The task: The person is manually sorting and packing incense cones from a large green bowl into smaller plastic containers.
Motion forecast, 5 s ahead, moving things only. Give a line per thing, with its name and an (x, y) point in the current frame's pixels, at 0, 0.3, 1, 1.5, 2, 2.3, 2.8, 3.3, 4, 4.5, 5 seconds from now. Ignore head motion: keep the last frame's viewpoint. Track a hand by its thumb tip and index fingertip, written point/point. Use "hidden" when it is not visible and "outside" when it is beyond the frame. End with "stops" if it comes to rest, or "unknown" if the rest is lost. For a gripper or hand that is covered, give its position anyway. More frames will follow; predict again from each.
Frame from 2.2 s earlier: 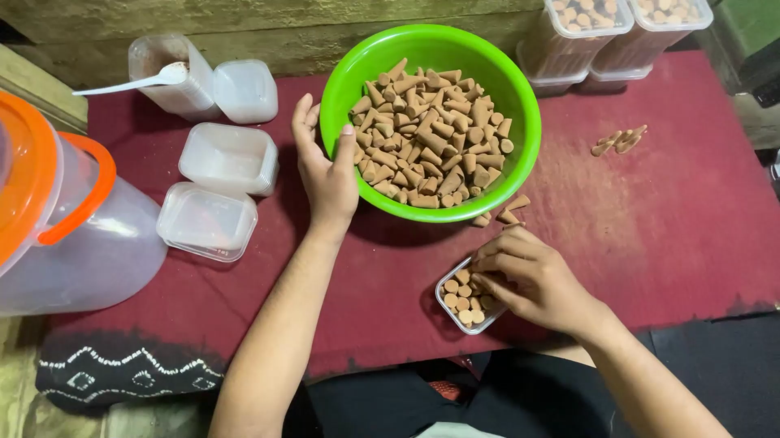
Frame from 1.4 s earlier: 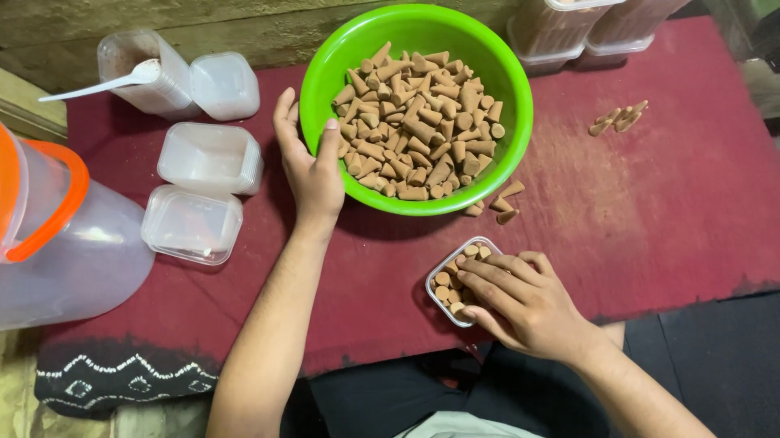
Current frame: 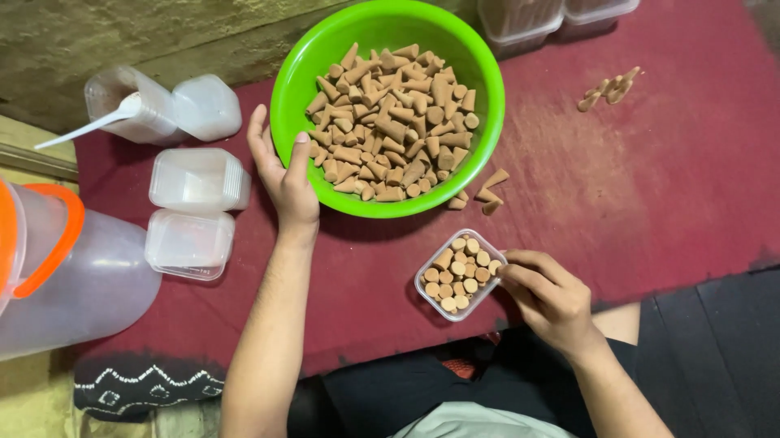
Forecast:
clear plastic tub filled with incense cones: (461, 275) (483, 250) (562, 337) (540, 338) (490, 267) stops
pale incense cone: hidden hidden hidden hidden hidden hidden hidden hidden hidden (321, 132) (331, 145)
left hand: (305, 134)/(258, 106) (347, 199)/(297, 167) outside/(536, 337) outside/(507, 350) (486, 327)/(467, 250) (378, 214)/(387, 191) (341, 154)/(371, 125) (343, 134)/(344, 134) (328, 139)/(354, 100) (340, 146)/(327, 113) (343, 148)/(337, 128)
right hand: (501, 271)/(497, 273) (529, 275)/(528, 280) outside (571, 394)/(663, 390) (507, 308)/(530, 241) (544, 279)/(551, 213) (550, 263)/(555, 205) (548, 268)/(553, 212) (548, 264)/(550, 213) (551, 256)/(551, 215) (551, 254)/(549, 219)

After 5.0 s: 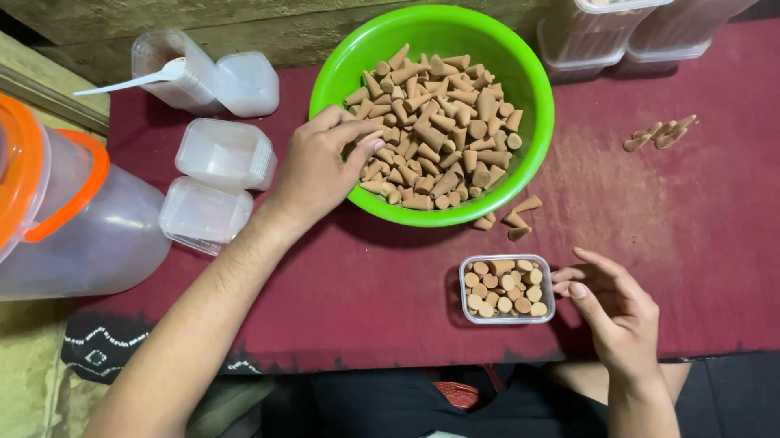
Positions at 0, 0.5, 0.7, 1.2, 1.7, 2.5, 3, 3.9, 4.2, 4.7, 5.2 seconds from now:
pale incense cone: (369, 139) (391, 151) (391, 151) (389, 154) (387, 157) (493, 295) (489, 296) (504, 292) (507, 291) (523, 271) (516, 279)
left hand: (381, 143)/(378, 122) (450, 216)/(442, 200) (417, 202)/(420, 188) (375, 156)/(381, 131) (384, 160)/(388, 150) (476, 283)/(493, 282) (468, 288)/(483, 290) (489, 290)/(487, 300) (494, 297)/(491, 293) (506, 281)/(520, 265) (502, 279)/(513, 264)

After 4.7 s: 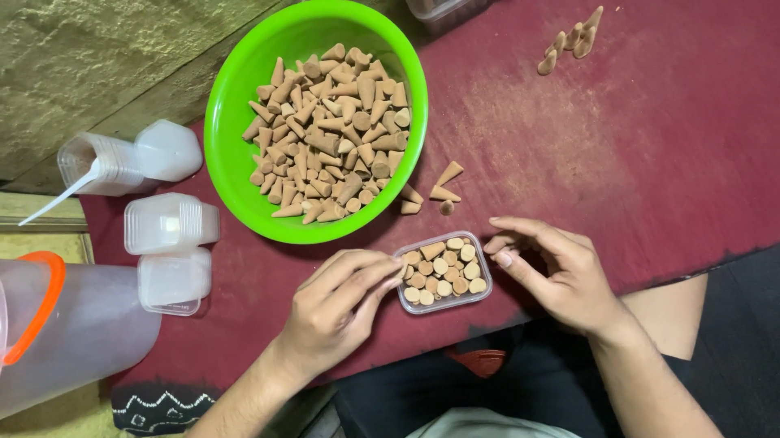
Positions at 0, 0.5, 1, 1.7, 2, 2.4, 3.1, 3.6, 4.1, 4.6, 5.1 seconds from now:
pale incense cone: (401, 270) (404, 275) (468, 340) (480, 296) (458, 298) (482, 298) (511, 303) (507, 213) (385, 170) (382, 180) (382, 180)
left hand: (398, 280)/(400, 263) (397, 278)/(400, 262) (473, 358)/(460, 347) (431, 308)/(426, 290) (406, 294)/(412, 296) (420, 295)/(429, 286) (428, 310)/(420, 287) (424, 305)/(423, 289) (430, 313)/(424, 309) (430, 317)/(419, 316) (374, 321)/(361, 313)
right hand: (500, 259)/(492, 223) (500, 252)/(492, 222) (487, 346)/(485, 332) (473, 304)/(486, 291) (454, 305)/(455, 294) (478, 304)/(487, 298) (507, 309)/(523, 306) (501, 223)/(515, 213) (401, 182)/(390, 173) (477, 318)/(456, 276) (484, 298)/(466, 275)

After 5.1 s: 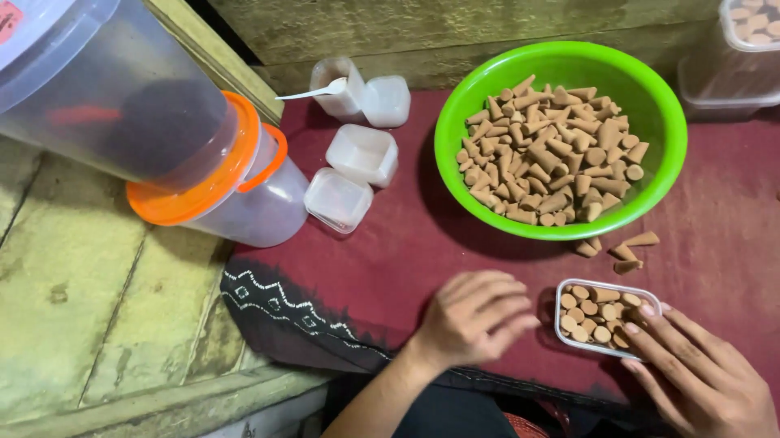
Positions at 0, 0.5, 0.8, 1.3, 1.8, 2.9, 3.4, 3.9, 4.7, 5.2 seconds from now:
clear plastic tub filled with incense cones: (606, 319) (603, 315) (603, 315) (603, 315) (603, 315) (604, 315) (587, 316) (579, 311) outside outside
clear plastic lid: (336, 201) (336, 201) (366, 216) (590, 322) (602, 316) (602, 319) (585, 315) (577, 308) outside outside
left hand: (537, 318)/(526, 305) (343, 227)/(345, 225) (374, 247)/(371, 249) (554, 314)/(539, 317) (578, 325)/(557, 340) (609, 298)/(604, 263) (605, 335)/(596, 263) (514, 265)/(533, 256) (513, 270)/(512, 250) (503, 267)/(494, 243)
right hand: (631, 358)/(632, 327) (645, 361)/(671, 309) (643, 357)/(671, 319) (634, 372)/(657, 333) (630, 367)/(641, 323) (624, 314)/(621, 271) (611, 326)/(632, 281) (547, 332)/(599, 308) outside outside

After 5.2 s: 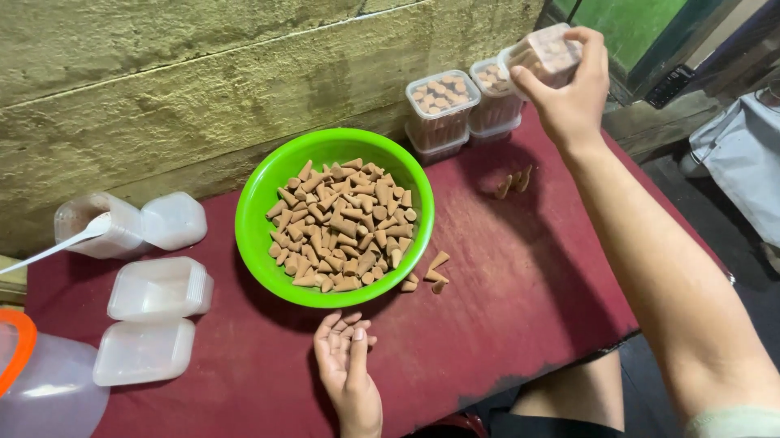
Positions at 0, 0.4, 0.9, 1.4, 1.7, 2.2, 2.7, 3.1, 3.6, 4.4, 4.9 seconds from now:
clear plastic tub filled with incense cones: (542, 58) (514, 57) stops
clear plastic lid: (524, 66) (498, 77) (497, 76) (511, 77) stops
left hand: (356, 334)/(340, 315) (356, 336)/(338, 316) (357, 335)/(341, 316) (359, 331)/(338, 311) (293, 321)/(253, 309) (261, 259)/(228, 239) (262, 259)/(241, 236) (259, 259)/(244, 237) (201, 260)/(185, 259) (186, 263)/(187, 261) (187, 266)/(190, 262)
right hand: (520, 72)/(563, 39) (487, 66)/(525, 38) (480, 69)/(524, 41) (464, 192)/(459, 181) (449, 203)/(433, 184) (422, 323)/(407, 287) (409, 296)/(422, 286) (424, 293)/(430, 282) (422, 287)/(419, 276) (437, 279)/(425, 268) (441, 260)/(431, 255)

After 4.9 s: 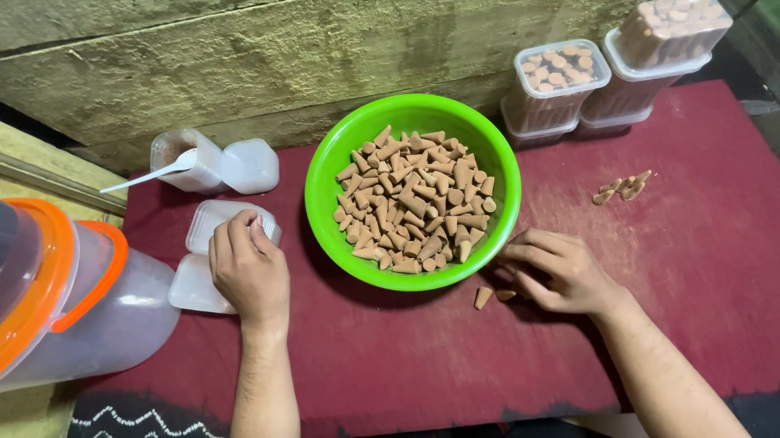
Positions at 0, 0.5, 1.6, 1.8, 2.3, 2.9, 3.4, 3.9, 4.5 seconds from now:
empty clear plastic tub: (227, 226) (226, 227) (217, 222) (206, 204) (371, 260) (484, 343) (486, 347) (484, 347) (490, 343)
tan incense cone: hidden hidden hidden hidden hidden (506, 276) (467, 322) (463, 320) (459, 318)
left hand: (251, 219)/(255, 216) (259, 227)/(255, 219) (238, 234)/(252, 229) (233, 224)/(241, 219) (373, 308)/(348, 302) (478, 381)/(459, 355) (455, 362)/(463, 307) (465, 367)/(458, 308) (466, 393)/(459, 315)
right hand: (509, 267)/(500, 258) (505, 267)/(503, 256) (507, 267)/(504, 255) (506, 268)/(505, 257) (511, 260)/(504, 250) (515, 281)/(513, 271) (483, 328)/(473, 328) (468, 302)/(489, 321) (516, 290)/(496, 267)

